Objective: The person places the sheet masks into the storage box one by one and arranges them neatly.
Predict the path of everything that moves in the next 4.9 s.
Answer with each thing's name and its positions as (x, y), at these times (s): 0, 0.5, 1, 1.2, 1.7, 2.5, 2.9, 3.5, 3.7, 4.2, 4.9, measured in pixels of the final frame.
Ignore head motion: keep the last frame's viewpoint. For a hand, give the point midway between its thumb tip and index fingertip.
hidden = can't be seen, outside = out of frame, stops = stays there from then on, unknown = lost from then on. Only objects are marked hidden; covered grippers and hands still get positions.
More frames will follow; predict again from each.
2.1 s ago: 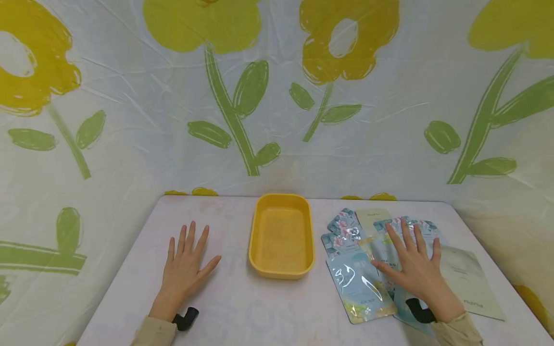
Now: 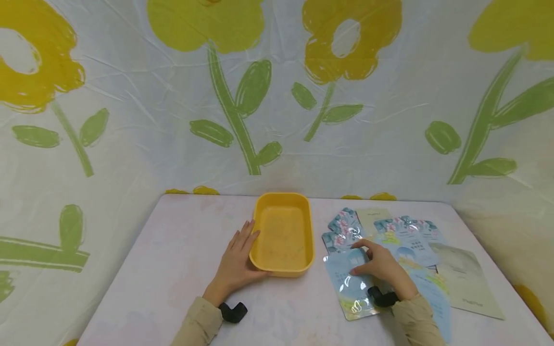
blue sheet mask with yellow flowers: (355, 283) (346, 269) (343, 256) (343, 254) (338, 253) (341, 247) (341, 239) (340, 228) (335, 224) (324, 211) (293, 206)
right hand: (360, 261) (354, 245) (357, 235) (356, 234) (354, 235) (360, 233) (363, 227) (364, 221) (359, 216) (346, 200) (311, 190)

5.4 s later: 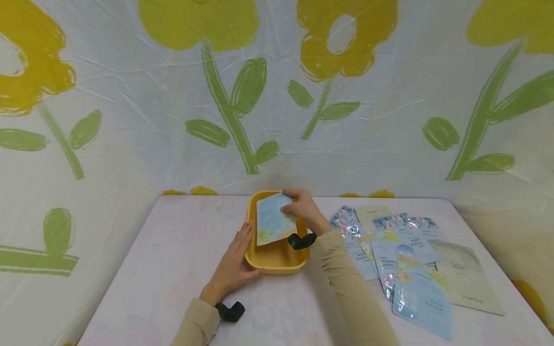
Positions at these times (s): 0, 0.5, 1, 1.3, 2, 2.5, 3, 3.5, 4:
blue sheet mask with yellow flowers: (276, 218) (272, 230) stops
right hand: (291, 199) (290, 212) (289, 212) (290, 209) (317, 191) (367, 186) (427, 210) (443, 253) (432, 270)

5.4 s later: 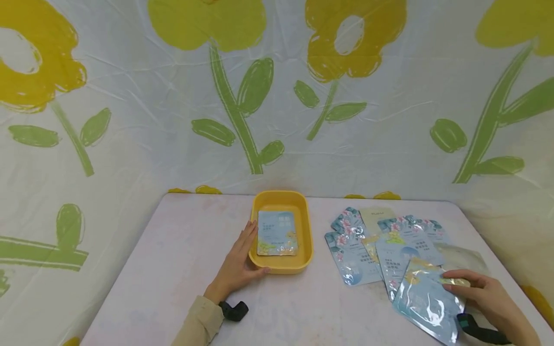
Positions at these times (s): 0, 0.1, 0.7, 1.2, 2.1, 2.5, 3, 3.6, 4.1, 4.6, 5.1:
blue sheet mask with yellow flowers: (431, 300) (430, 300) (420, 295) (404, 287) (378, 274) (366, 263) (356, 249) (343, 231) (323, 220) (295, 221) (278, 232)
right hand: (449, 279) (449, 282) (445, 281) (429, 272) (403, 261) (392, 251) (374, 235) (364, 222) (347, 211) (321, 210) (303, 217)

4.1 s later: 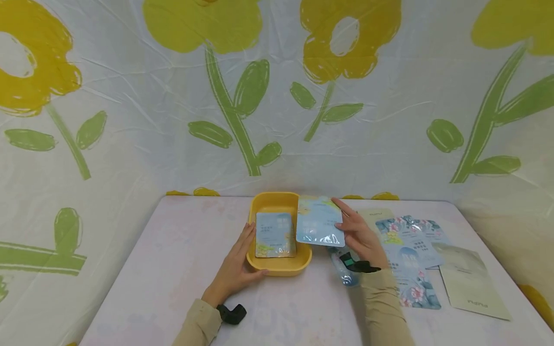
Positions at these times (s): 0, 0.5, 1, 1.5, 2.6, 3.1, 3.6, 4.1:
blue sheet mask with yellow flowers: (320, 221) (292, 222) (276, 234) stops
right hand: (345, 212) (319, 211) (300, 219) (295, 216) (297, 215) (294, 215) (313, 211) (367, 207)

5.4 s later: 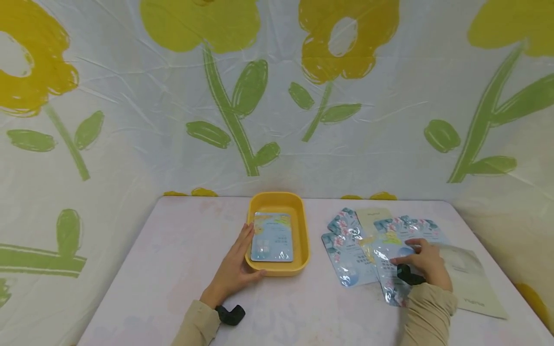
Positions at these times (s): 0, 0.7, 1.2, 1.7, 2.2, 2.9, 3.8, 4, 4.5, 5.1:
blue sheet mask with pink flowers: (403, 274) (400, 274) (381, 256) (366, 250) (356, 250) (349, 241) (339, 226) (333, 220) (308, 214) (284, 220)
right hand: (410, 251) (419, 246) (405, 230) (388, 226) (378, 234) (371, 234) (364, 222) (359, 221) (336, 220) (309, 222)

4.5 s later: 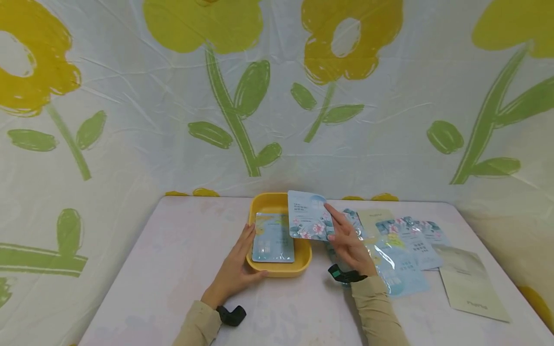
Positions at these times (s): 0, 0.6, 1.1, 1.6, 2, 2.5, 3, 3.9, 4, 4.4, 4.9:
blue sheet mask with pink flowers: (310, 215) (285, 221) (276, 233) (272, 236) stops
right hand: (338, 221) (310, 223) (298, 230) (294, 232) (299, 227) (301, 225) (299, 221) (340, 214) (350, 214) (389, 221) (390, 236)

